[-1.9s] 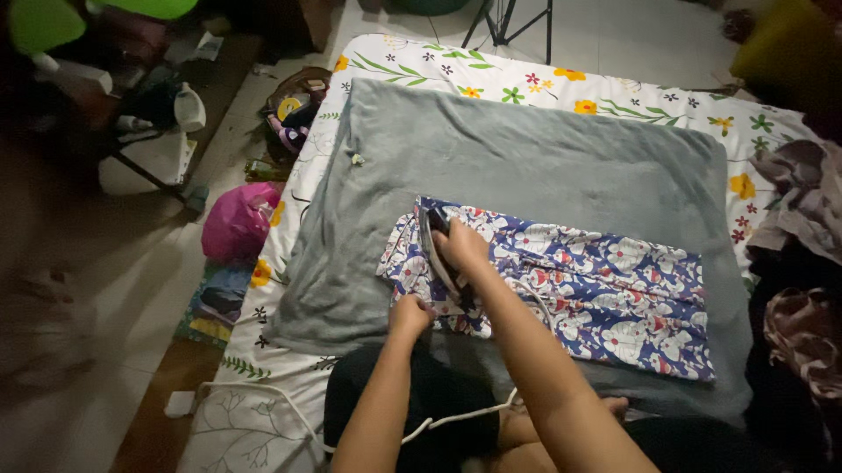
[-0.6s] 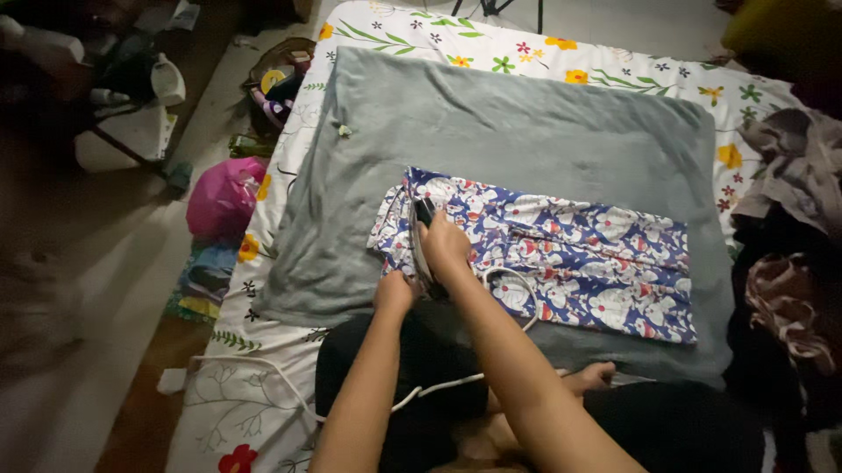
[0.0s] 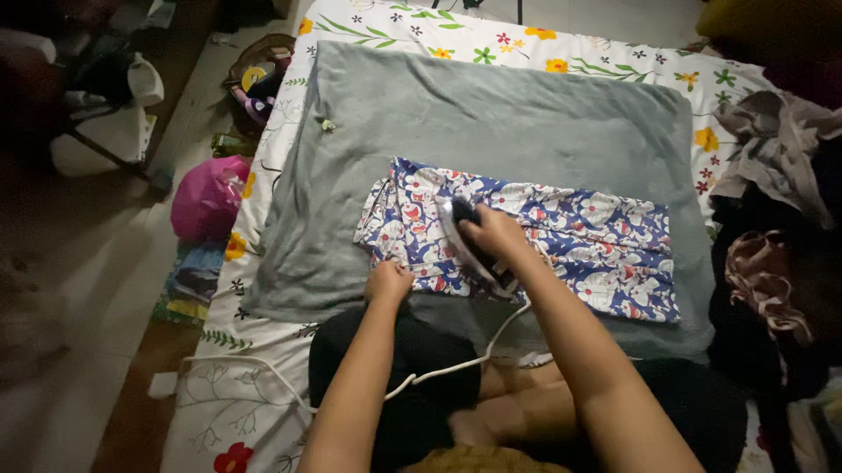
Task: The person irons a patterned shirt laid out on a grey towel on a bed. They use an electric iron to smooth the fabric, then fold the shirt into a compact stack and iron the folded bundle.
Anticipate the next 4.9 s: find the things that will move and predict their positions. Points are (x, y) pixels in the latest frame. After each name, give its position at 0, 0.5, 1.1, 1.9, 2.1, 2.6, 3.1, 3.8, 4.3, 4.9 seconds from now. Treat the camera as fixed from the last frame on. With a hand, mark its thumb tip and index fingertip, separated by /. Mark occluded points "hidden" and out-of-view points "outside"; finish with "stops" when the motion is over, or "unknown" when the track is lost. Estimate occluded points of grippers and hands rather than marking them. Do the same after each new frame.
black electric iron with white cord: (474, 244) (455, 245) (455, 245) (442, 220) (440, 206) (432, 215) (421, 206) (421, 210) (460, 187) (475, 203)
left hand: (405, 270)/(398, 271) (404, 273)/(398, 273) (420, 260)/(405, 244) (425, 249)/(406, 221) (423, 247)/(406, 219) (433, 258)/(401, 218) (428, 274)/(379, 221) (424, 271)/(379, 218) (436, 264)/(385, 209) (457, 235)/(433, 196)
right hand: (463, 223)/(475, 219) (446, 229)/(461, 217) (446, 226)/(460, 209) (434, 199)/(454, 197) (431, 180)/(450, 179) (420, 193)/(439, 191) (408, 184)/(426, 183) (410, 188)/(429, 186) (447, 164)/(468, 161) (468, 179)/(488, 182)

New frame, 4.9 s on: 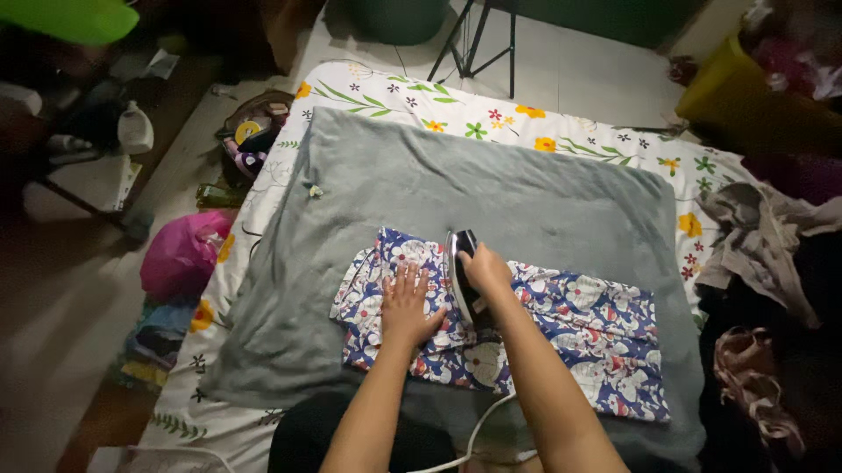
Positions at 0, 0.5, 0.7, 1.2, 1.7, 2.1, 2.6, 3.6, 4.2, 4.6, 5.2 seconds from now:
black electric iron with white cord: (466, 276) (475, 280) (528, 291) (512, 289) (534, 296) (577, 313) (583, 311) (607, 295) (644, 336) (643, 336) (683, 351)
left hand: (445, 311)/(423, 268) (441, 311)/(422, 269) (437, 305)/(422, 269) (476, 307)/(458, 269) (479, 306)/(459, 267) (477, 305)/(459, 266) stops
right hand: (459, 252)/(479, 255) (466, 256)/(485, 257) (518, 267)/(535, 267) (499, 273)/(516, 275) (516, 276)/(533, 277) (556, 291)/(573, 293) (569, 289)/(586, 290) (597, 269)/(615, 275) (632, 313)/(653, 319) (634, 315)/(651, 313) (677, 326)/(698, 330)

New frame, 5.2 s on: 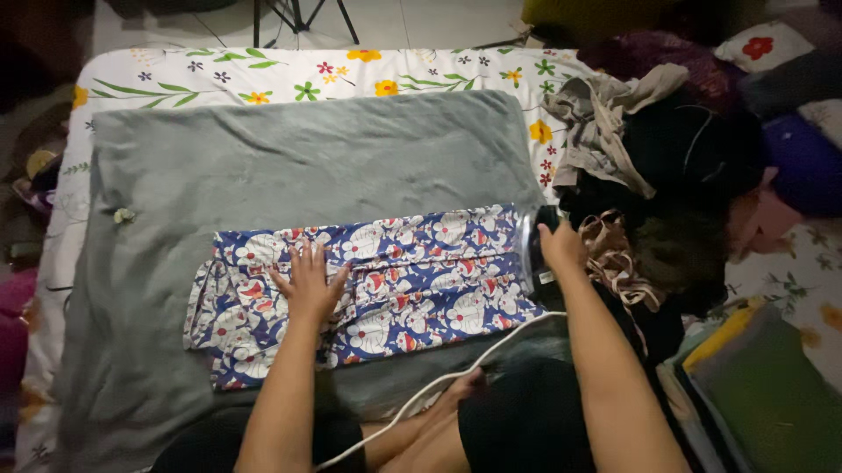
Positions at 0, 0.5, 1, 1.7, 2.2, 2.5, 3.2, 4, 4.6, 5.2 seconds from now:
black electric iron with white cord: (543, 254) (536, 202) (271, 223) (128, 332) (110, 345) stops
blue and white patterned shirt: (368, 292) (368, 292) (368, 292) (368, 292) (368, 292) (359, 295) (367, 290) (280, 290) (258, 293) (297, 293)
left hand: (348, 270)/(321, 244) (484, 386)/(470, 336) (96, 410)/(107, 412) (46, 443)/(54, 449) (126, 383)/(109, 376) (461, 343)/(467, 329) (506, 307)/(508, 299) (230, 338)/(245, 332) (202, 330)/(201, 333) (242, 348)/(227, 337)
right hand: (542, 230)/(561, 227) (560, 170)/(562, 173) (309, 185)/(313, 191) (152, 303)/(167, 299) (350, 299)/(354, 277) (508, 243)/(507, 238) (497, 235)/(496, 237) (230, 257)/(236, 249) (305, 291)/(302, 274) (386, 279)/(394, 272)

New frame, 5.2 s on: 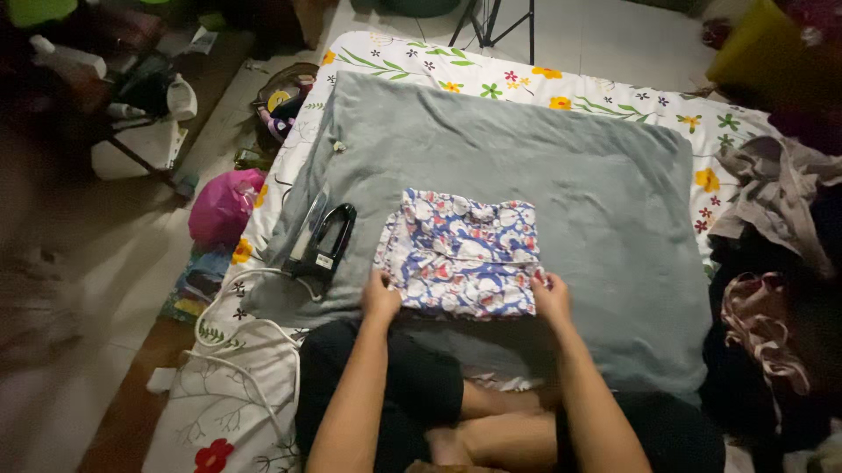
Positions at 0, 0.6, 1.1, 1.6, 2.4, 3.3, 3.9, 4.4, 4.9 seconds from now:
blue and white patterned shirt: (460, 255) (483, 274) (494, 275) (494, 277) (494, 275) (487, 276) stops
left hand: (395, 288)/(387, 275) (442, 257)/(429, 257) (435, 252)/(429, 254) (435, 264)/(428, 259) (427, 266)/(421, 273) (469, 283)/(457, 244) (482, 266)/(461, 228) (489, 271)/(480, 234) (485, 306)/(479, 265)
right hand: (530, 274)/(536, 271) (528, 298)/(527, 284) (430, 309)/(440, 283) (500, 314)/(503, 296) (454, 290)/(450, 271) (521, 276)/(535, 253) (528, 251)/(542, 234) (514, 255)/(522, 233) (535, 290)/(549, 265)

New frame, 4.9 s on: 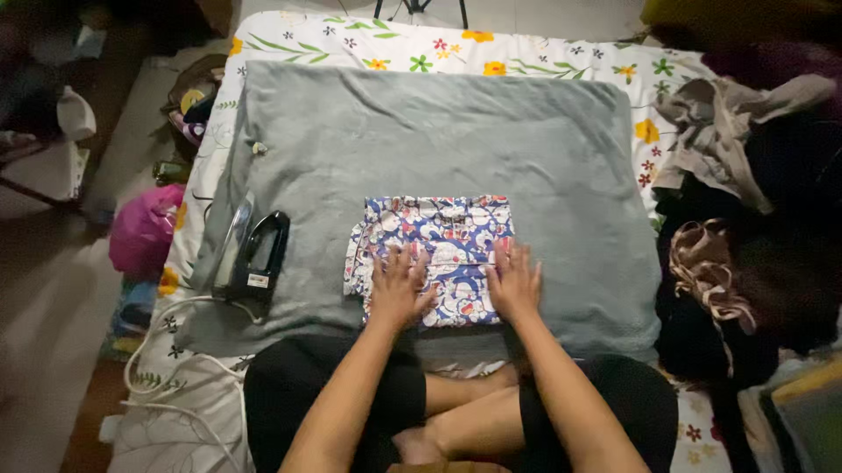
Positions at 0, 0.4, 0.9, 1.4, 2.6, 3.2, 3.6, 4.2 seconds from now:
blue and white patterned shirt: (433, 260) (433, 260) (449, 280) (457, 282) (476, 245) (469, 255) (464, 259) (480, 245)
left hand: (437, 292)/(425, 252) (472, 327)/(460, 325) (469, 326)/(468, 318) (439, 318)/(427, 294) (420, 291)/(416, 284) (413, 223)/(404, 219) (410, 210)/(407, 208) (418, 269)/(396, 247)
right hand: (487, 268)/(498, 240) (519, 273)/(532, 264) (507, 326)/(496, 320) (523, 277)/(509, 272) (529, 299)/(535, 298) (528, 233)/(536, 230) (530, 228)/(532, 234) (498, 254)/(512, 227)

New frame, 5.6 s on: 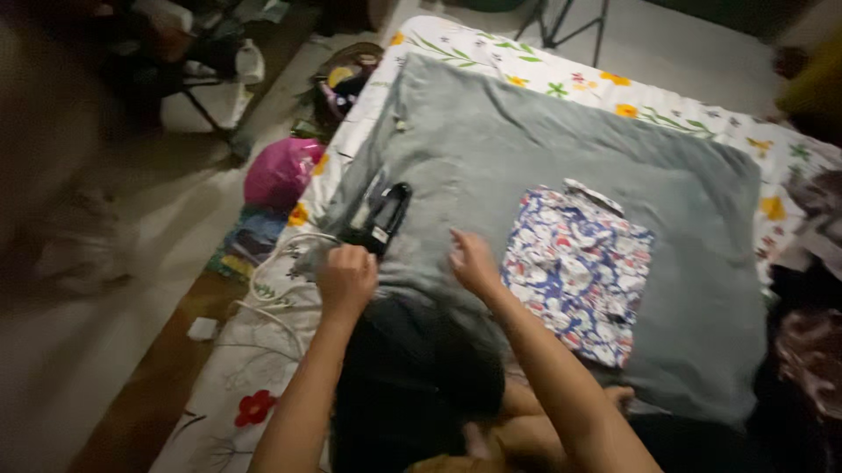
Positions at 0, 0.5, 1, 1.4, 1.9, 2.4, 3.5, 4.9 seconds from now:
black electric iron with white cord: (378, 218) (369, 207) (467, 206) (659, 286) (613, 350) (617, 346) (572, 325) (562, 292)
left hand: (374, 257)/(365, 256) (337, 280)/(297, 260) (366, 253)/(367, 238) (555, 427)/(569, 422) (498, 310)/(484, 310) (492, 312)/(484, 301) (492, 315)/(477, 296) (508, 332)/(508, 324)
right hand: (455, 254)/(453, 232) (381, 213)/(380, 216) (488, 217)/(478, 218) (662, 283)/(667, 263) (594, 347)/(596, 324) (599, 342)/(604, 326) (566, 325)/(566, 305) (549, 274)/(568, 271)

